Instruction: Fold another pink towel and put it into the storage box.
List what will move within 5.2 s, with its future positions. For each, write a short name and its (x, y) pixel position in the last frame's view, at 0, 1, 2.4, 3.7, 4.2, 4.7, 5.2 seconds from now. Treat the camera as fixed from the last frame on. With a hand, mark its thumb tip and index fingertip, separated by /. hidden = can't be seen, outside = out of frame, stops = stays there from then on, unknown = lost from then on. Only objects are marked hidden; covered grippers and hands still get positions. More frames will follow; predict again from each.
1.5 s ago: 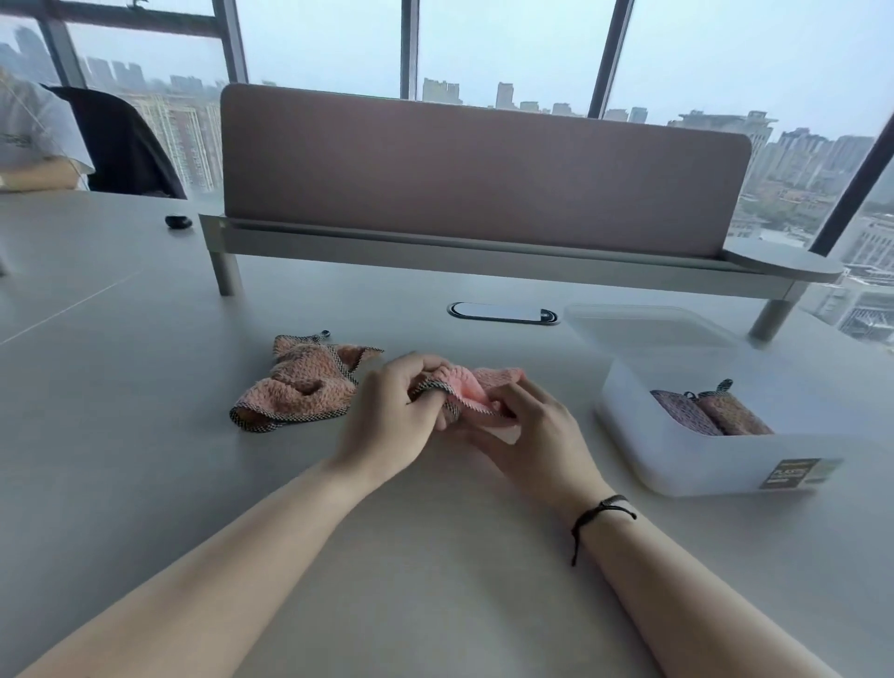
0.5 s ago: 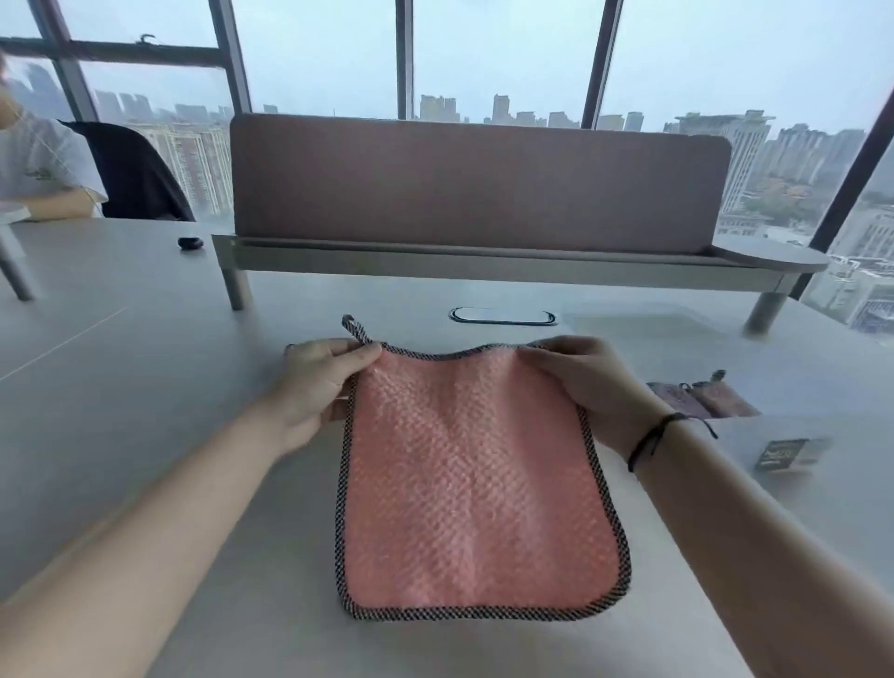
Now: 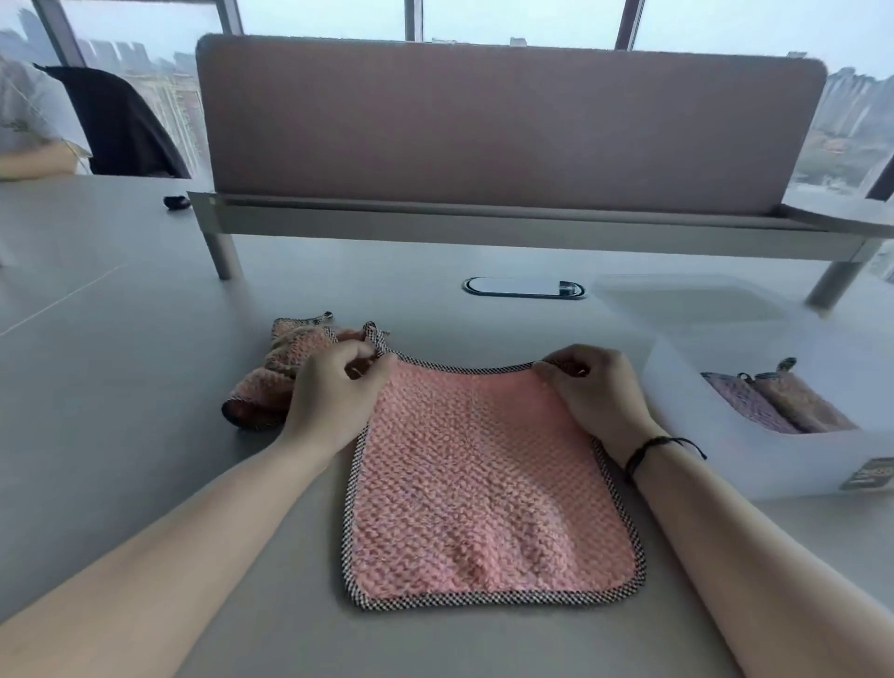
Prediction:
pink towel with checkered trim: (482, 482) (484, 517) (480, 545) (490, 534) (508, 505) (499, 467) (485, 486)
left hand: (391, 353)/(383, 371) (365, 435)/(367, 441) (354, 610)/(364, 594) (440, 527)/(433, 487) (488, 449)/(462, 397) (488, 425)/(492, 363) (470, 553)/(474, 515)
right hand: (537, 365)/(540, 368) (584, 468)/(586, 480) (617, 629)/(604, 606) (544, 531)/(553, 495) (557, 573)/(552, 547) outside/(473, 497) (559, 582)/(503, 566)

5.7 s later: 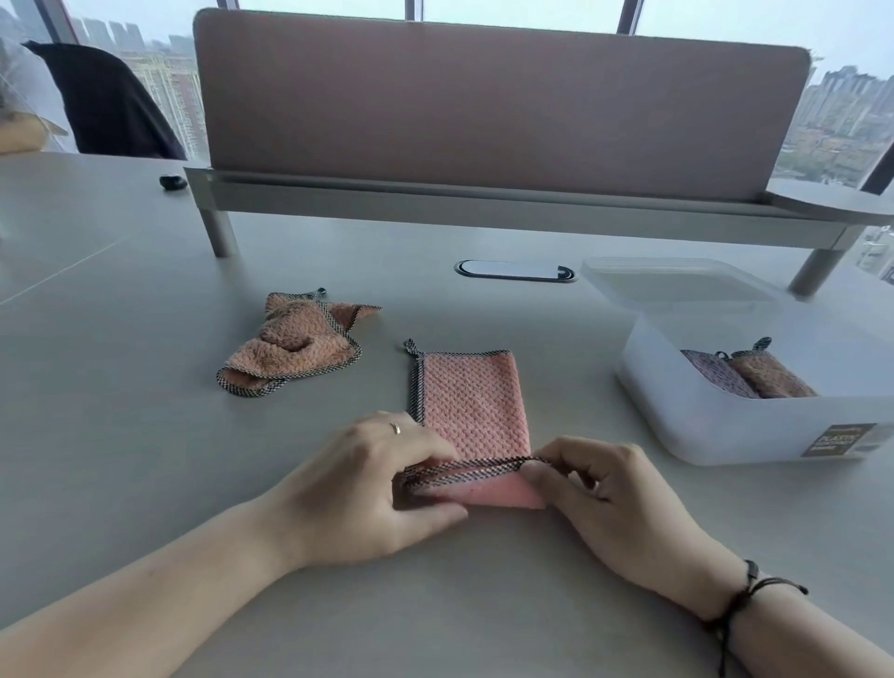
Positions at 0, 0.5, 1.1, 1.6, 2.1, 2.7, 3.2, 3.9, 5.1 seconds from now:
pink towel with checkered trim: (471, 433) (474, 414) (473, 413) (470, 385) (469, 406) (468, 417) (466, 413) (466, 435) (463, 435)
left hand: (470, 513)/(460, 464) (461, 436)/(440, 445) (442, 431)/(427, 440) (458, 450)/(452, 434) (469, 520)/(464, 434) (469, 357)/(454, 319) (452, 364)/(445, 349) (410, 405)/(419, 400) (399, 366)/(429, 374)
right hand: (526, 461)/(530, 482) (501, 440)/(512, 406) (502, 450)/(517, 414) (455, 508)/(448, 409) (479, 552)/(466, 428) (481, 353)/(500, 361) (503, 363)/(495, 321) (523, 412)/(504, 407) (525, 364)/(498, 366)

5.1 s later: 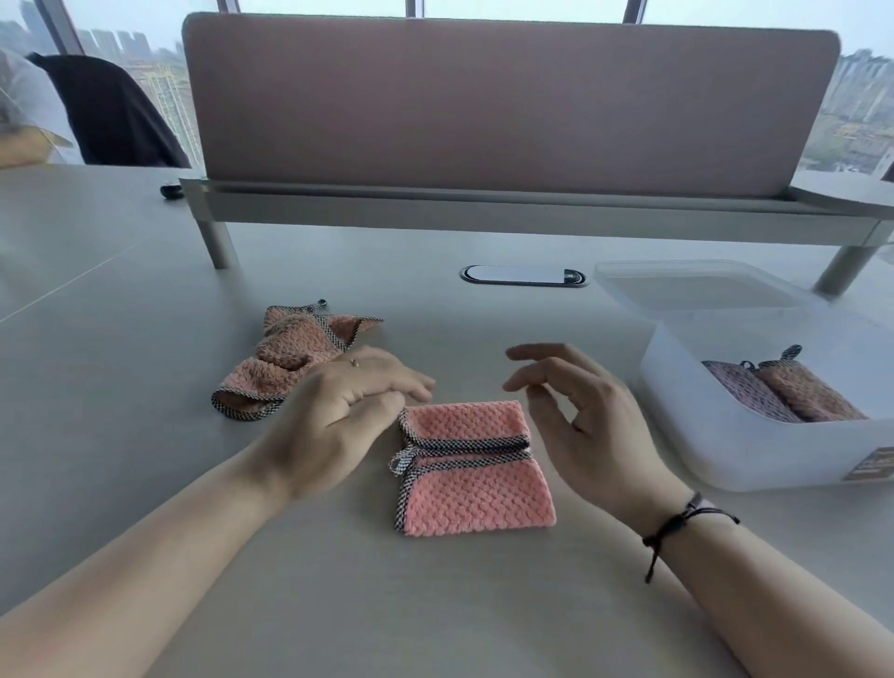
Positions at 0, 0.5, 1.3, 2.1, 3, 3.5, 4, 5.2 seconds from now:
pink towel with checkered trim: (471, 466) (452, 478) (477, 465) (469, 427) (468, 432) (471, 432) (496, 434) (469, 439)
left hand: (399, 392)/(432, 398) (435, 460)/(461, 411) (450, 512)/(469, 479) (443, 411)/(436, 405) (444, 401)/(423, 407) (445, 409)/(424, 414) (526, 512)/(499, 399) (504, 528)/(483, 383)
right hand: (536, 385)/(507, 387) (451, 485)/(456, 399) (484, 493)/(468, 415) (493, 404)/(512, 393) (503, 409)/(510, 394) (508, 415)/(505, 394) (521, 415)/(500, 405) (440, 457)/(475, 381)

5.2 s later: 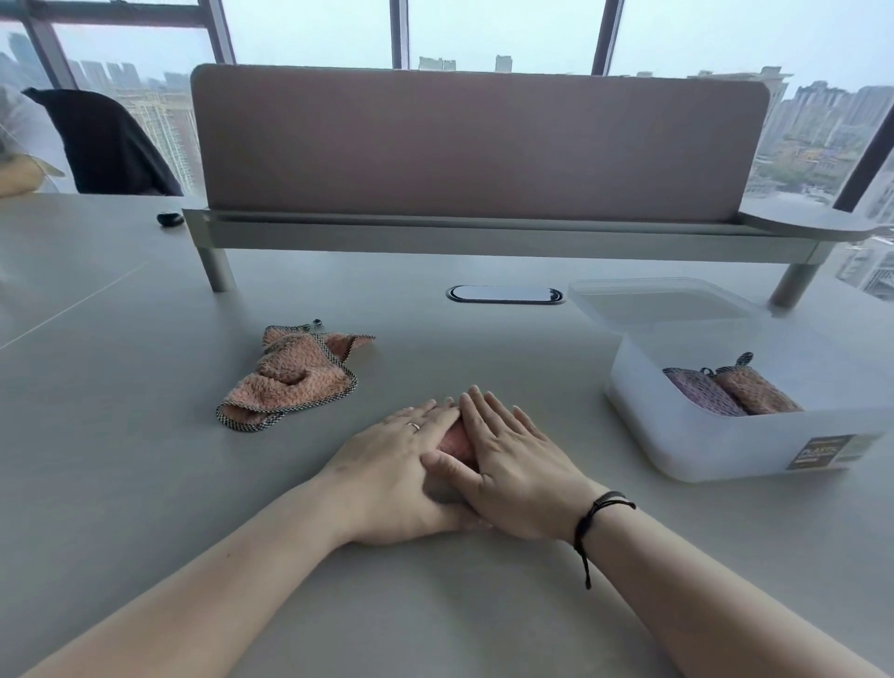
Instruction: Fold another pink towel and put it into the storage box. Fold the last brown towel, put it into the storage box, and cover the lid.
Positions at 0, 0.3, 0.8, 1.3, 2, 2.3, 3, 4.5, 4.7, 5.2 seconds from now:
pink towel with checkered trim: (455, 440) (449, 433) (458, 421) (535, 372) (717, 362) (675, 377) (672, 392) (648, 378) stops
brown towel with checkered trim: (289, 376) (289, 376) (289, 376) (289, 376) (289, 376) (289, 376) (289, 376) (373, 358) (382, 356) (355, 420)
left hand: (488, 519)/(468, 392) (432, 458)/(446, 416) (442, 440)/(434, 421) (539, 317)/(533, 329) (692, 322)/(682, 325) (692, 345)/(687, 327) (651, 375)/(657, 372) (362, 407)/(376, 349) (361, 395)/(386, 366) (302, 295)/(325, 298)
right hand: (429, 457)/(461, 390) (440, 466)/(452, 384) (472, 430)/(476, 431) (535, 430)/(526, 388) (741, 368)/(725, 360) (700, 407)/(693, 411) (678, 404)/(713, 397) (382, 376)/(367, 370) (392, 396)/(375, 373) (437, 406)/(469, 426)

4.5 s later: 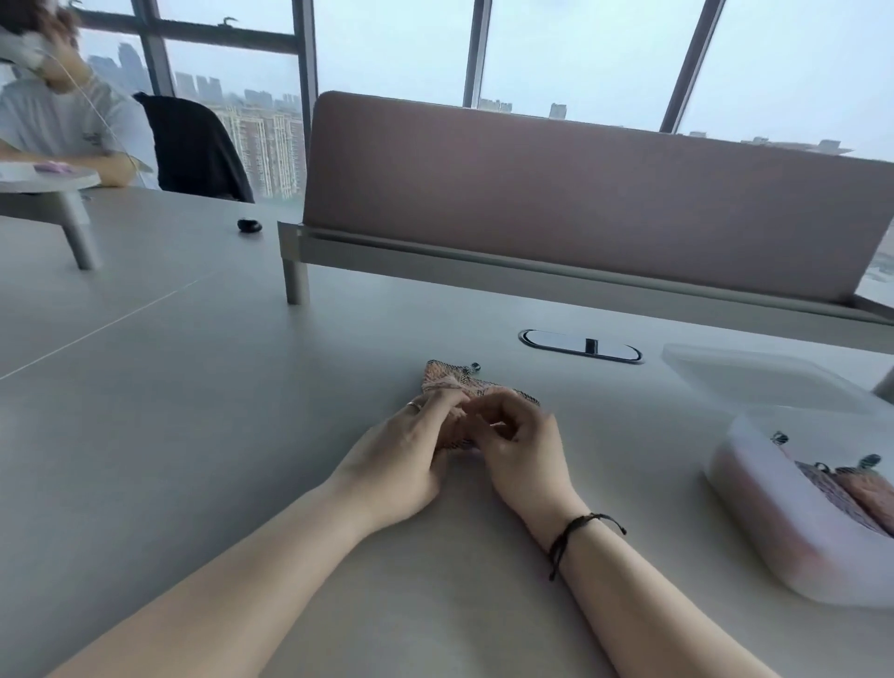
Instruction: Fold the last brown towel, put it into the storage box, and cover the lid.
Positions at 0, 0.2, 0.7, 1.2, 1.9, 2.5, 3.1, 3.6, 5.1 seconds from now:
brown towel with checkered trim: (458, 401) (472, 402) (456, 475) (533, 454) (509, 484) (524, 507) (520, 505) (520, 505) (498, 502)
left hand: (446, 454)/(470, 394) (451, 443)/(478, 414) (452, 344)/(465, 347) (434, 296)/(453, 313) (446, 368)/(444, 366) (451, 455)/(438, 446) (434, 509)/(422, 495) (434, 496)/(421, 492) (477, 477)/(464, 477)
right hand: (471, 424)/(460, 417) (483, 448)/(473, 424) (543, 472)/(576, 501) (787, 382)/(767, 402) (592, 386)/(597, 390) (639, 480)/(645, 496) (624, 567)/(643, 568) (624, 542)/(646, 551) (547, 510)/(581, 503)

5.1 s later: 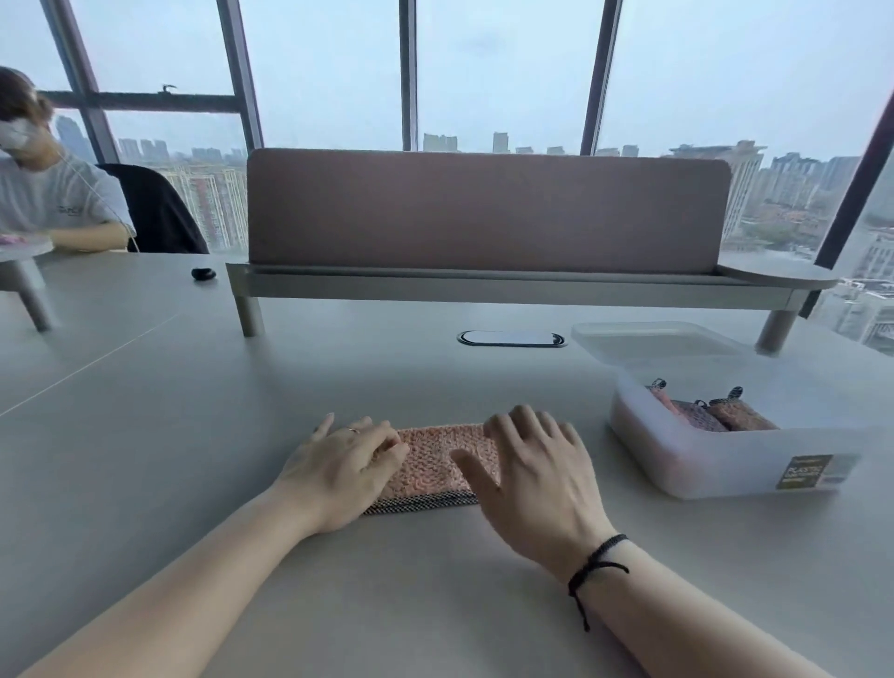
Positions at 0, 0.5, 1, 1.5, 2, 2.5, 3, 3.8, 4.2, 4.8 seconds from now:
brown towel with checkered trim: (433, 466) (473, 508) (471, 503) (467, 495) (462, 485) (464, 469) (464, 469) (468, 468) (470, 467) (464, 435)
left hand: (407, 443)/(404, 451) (462, 514)/(450, 525) (464, 538)/(475, 455) (448, 609)/(447, 574) (442, 555)/(424, 568) (425, 456)/(418, 487) (451, 484)/(423, 473) (452, 486)/(422, 473) (447, 491)/(423, 485) (518, 614)/(518, 479)
right hand: (457, 452)/(492, 449) (477, 485)/(480, 454) (487, 481)/(475, 432) (484, 540)/(501, 536) (476, 614)/(494, 561) (500, 476)/(502, 460) (492, 483)/(499, 463) (496, 476)/(505, 461) (501, 477)/(504, 464) (445, 532)/(432, 462)

